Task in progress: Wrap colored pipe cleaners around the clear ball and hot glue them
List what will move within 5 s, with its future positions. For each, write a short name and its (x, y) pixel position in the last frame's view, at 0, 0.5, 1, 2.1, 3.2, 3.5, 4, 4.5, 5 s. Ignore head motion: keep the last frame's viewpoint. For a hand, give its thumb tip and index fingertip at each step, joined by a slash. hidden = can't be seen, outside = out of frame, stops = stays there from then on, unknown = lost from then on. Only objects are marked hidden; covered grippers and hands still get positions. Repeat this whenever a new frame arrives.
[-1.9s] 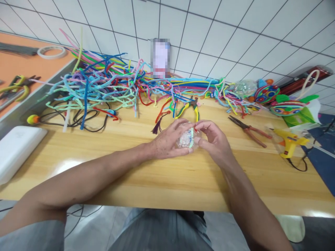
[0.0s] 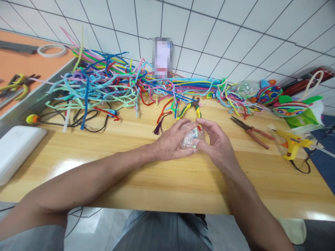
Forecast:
clear ball with green pipe cleaner band: (192, 137) (191, 138) (191, 137) (184, 123) (186, 128) (186, 130) (188, 130) (186, 130) (185, 131)
left hand: (196, 151)/(202, 125) (195, 151)/(201, 126) (194, 150)/(200, 124) (187, 133)/(185, 108) (187, 133)/(187, 114) (185, 129)/(189, 116) (187, 132)/(190, 116) (186, 131)/(189, 118) (185, 137)/(192, 121)
right hand: (194, 139)/(196, 121) (210, 128)/(208, 133) (210, 131)/(209, 139) (197, 143)/(198, 145) (185, 139)/(189, 121) (187, 138)/(190, 123) (188, 137)/(191, 123) (184, 139)/(189, 126) (184, 141)/(191, 130)

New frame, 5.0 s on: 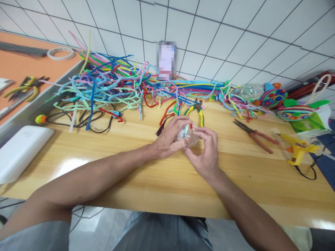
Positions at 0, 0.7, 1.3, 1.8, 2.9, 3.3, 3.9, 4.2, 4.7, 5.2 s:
red-handled needle-nose pliers: (252, 133) (252, 133) (252, 133) (252, 133) (252, 133) (252, 133) (244, 132) (241, 132) (209, 148) (208, 148)
left hand: (187, 140)/(195, 124) (188, 138)/(195, 126) (191, 147)/(197, 126) (189, 144)/(199, 128) (188, 146)/(200, 129) (188, 146)/(199, 129) (191, 143)/(194, 121) (191, 141)/(193, 118) (195, 145)/(193, 117) (195, 143)/(194, 117)
right hand: (186, 144)/(193, 133) (184, 145)/(192, 134) (212, 132)/(209, 145) (194, 139)/(195, 135) stops

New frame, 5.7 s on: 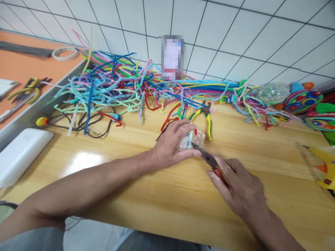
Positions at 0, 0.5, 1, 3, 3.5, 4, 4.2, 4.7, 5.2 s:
clear ball with green pipe cleaner band: (192, 139) (191, 140) (191, 137) (191, 137) (189, 131) (188, 127) (188, 128) (190, 128) (191, 134)
red-handled needle-nose pliers: (214, 165) (211, 167) (211, 164) (251, 144) stops
yellow hot glue gun: (327, 165) (327, 165) (327, 165) outside (317, 138) (253, 133) (246, 136) (240, 137) (241, 138)
left hand: (200, 156)/(199, 128) (200, 157)/(199, 129) (199, 159)/(198, 126) (194, 147)/(192, 120) (175, 110)/(196, 121) (172, 108)/(194, 118) (173, 108)/(194, 118) (176, 113)/(194, 119) (185, 127)/(196, 124)
right hand: (214, 169)/(214, 157) (210, 172)/(208, 160) (211, 169)/(208, 157) (312, 155)/outside (289, 142)/(289, 142) (242, 138)/(240, 144) (235, 141)/(233, 144) (233, 143)/(235, 140) (235, 150)/(242, 148)

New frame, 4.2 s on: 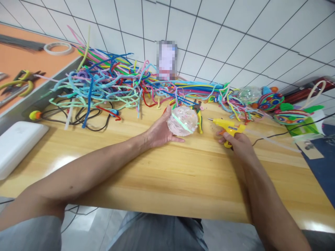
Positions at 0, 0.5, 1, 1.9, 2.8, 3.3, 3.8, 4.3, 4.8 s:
clear ball with green pipe cleaner band: (183, 121) (184, 122) (185, 125) (172, 172) (172, 172) (172, 172) (172, 172) (172, 172) (186, 140)
yellow hot glue gun: (229, 128) (225, 131) (226, 131) (252, 113) (241, 114) (264, 112) outside (295, 134) (268, 129)
left hand: (170, 103)/(187, 113) (172, 107)/(188, 114) (181, 116)/(190, 118) (212, 119)/(212, 119) (210, 120)/(206, 123) (195, 105)/(186, 115) (192, 114)/(188, 99) (163, 164)/(177, 126) (190, 159)/(186, 129)
right hand: (221, 132)/(220, 135) (220, 135)/(222, 133) (221, 141)/(227, 140) (237, 122)/(233, 131) (228, 123)/(224, 128) (251, 115)/(249, 124) (305, 133)/(313, 143) (270, 136)/(273, 142) (244, 135)/(246, 141)

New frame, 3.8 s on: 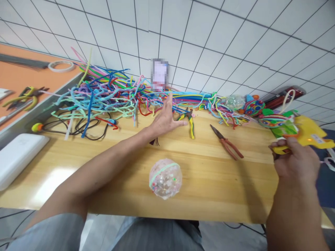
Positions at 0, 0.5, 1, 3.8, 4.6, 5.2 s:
clear ball with green pipe cleaner band: (165, 178) (165, 178) (179, 145) (186, 141) (186, 140) (182, 138)
red-handled needle-nose pliers: (222, 139) (222, 139) (222, 139) hidden (217, 143) (214, 154)
yellow hot glue gun: (308, 134) (267, 135) (245, 132) (255, 147) stops
left hand: (183, 121)/(179, 108) (156, 168)/(169, 133) (182, 162)/(178, 136) (186, 158)/(186, 125) (186, 156)/(185, 126) (184, 151)/(184, 125)
right hand: (278, 135)/(286, 143) (250, 139)/(254, 144) (228, 139)/(231, 144) unknown

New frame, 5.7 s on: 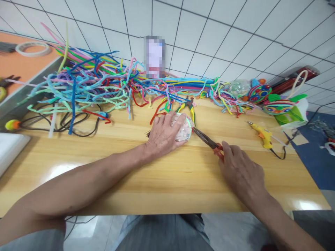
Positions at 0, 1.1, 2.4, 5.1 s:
clear ball with green pipe cleaner band: (182, 128) (184, 127) (190, 140) (185, 130)
red-handled needle-nose pliers: (216, 147) (208, 147) (214, 146) (232, 132)
left hand: (183, 140)/(184, 115) (188, 139)/(182, 115) (194, 151)/(191, 127) (188, 143)/(184, 116)
right hand: (221, 153)/(221, 144) (209, 148)/(206, 145) (213, 145)/(211, 143) (318, 181)/(309, 174)

